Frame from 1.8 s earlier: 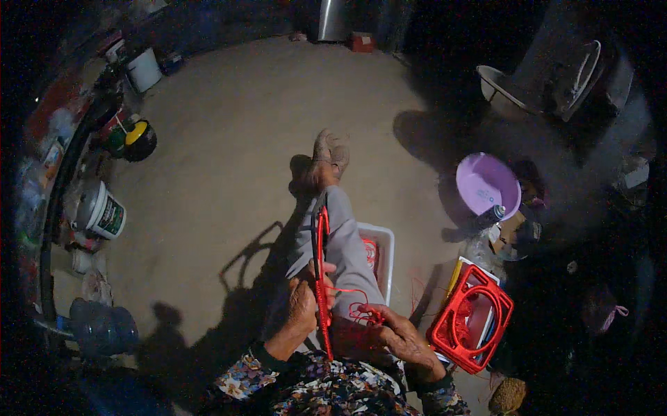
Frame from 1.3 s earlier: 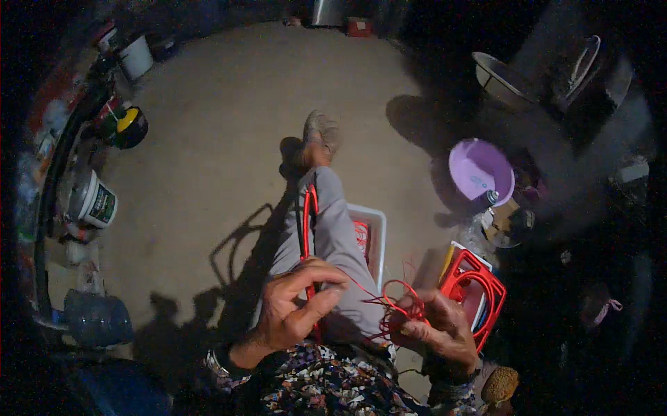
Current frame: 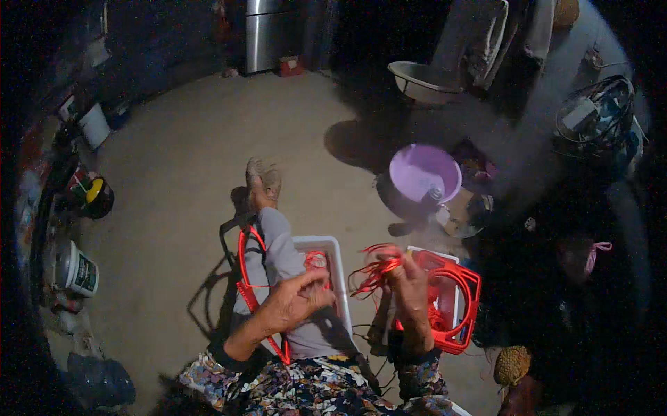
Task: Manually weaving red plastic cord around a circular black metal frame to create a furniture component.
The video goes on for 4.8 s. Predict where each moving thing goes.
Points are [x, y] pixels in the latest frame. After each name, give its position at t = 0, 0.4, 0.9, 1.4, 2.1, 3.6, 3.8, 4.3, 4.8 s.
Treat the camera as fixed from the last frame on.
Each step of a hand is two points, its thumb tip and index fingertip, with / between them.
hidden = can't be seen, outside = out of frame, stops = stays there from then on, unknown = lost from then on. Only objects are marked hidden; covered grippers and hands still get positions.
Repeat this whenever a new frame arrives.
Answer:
black metal frame partly wrapped in red: [250, 294] [250, 294] [250, 294] [250, 294] [250, 294] [284, 275] [272, 280] stops
bundle of red plastic cord: [381, 269] [400, 269] [415, 278] [374, 280] [345, 282] [317, 289] [312, 288] [316, 281] [295, 288]
left hand: [328, 296]/[326, 279] [315, 296]/[316, 294] [303, 294]/[305, 291] [346, 298]/[344, 282] [334, 302]/[334, 290] [280, 285]/[286, 283] [269, 285]/[279, 284] [264, 283]/[273, 280] [267, 285]/[271, 278]
right hand: [390, 262]/[383, 255] [413, 261]/[406, 266] [422, 270]/[418, 276] [379, 285]/[367, 279] [363, 278]/[355, 279] [312, 287]/[311, 285] [317, 284]/[317, 285] [318, 275]/[314, 269] [292, 289]/[290, 289]

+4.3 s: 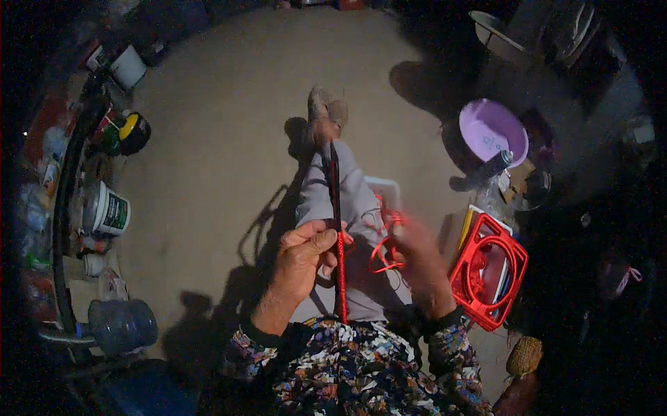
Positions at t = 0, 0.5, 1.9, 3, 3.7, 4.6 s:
black metal frame partly wrapped in red: [339, 234] [341, 233] [318, 237] [318, 237] [317, 234] [315, 240]
bundle of red plastic cord: [390, 235] [368, 243] [367, 260] [190, 259] [316, 214] [346, 201]
left hand: [331, 232]/[340, 228] [335, 236]/[338, 226] [344, 262]/[336, 218] [175, 252]/[187, 243] [298, 210]/[316, 212] [294, 220]/[304, 221]
right hand: [394, 229]/[388, 220] [365, 244]/[361, 242] [369, 277]/[369, 265] [414, 247]/[394, 235] [329, 229]/[327, 208] [359, 210]/[356, 200]

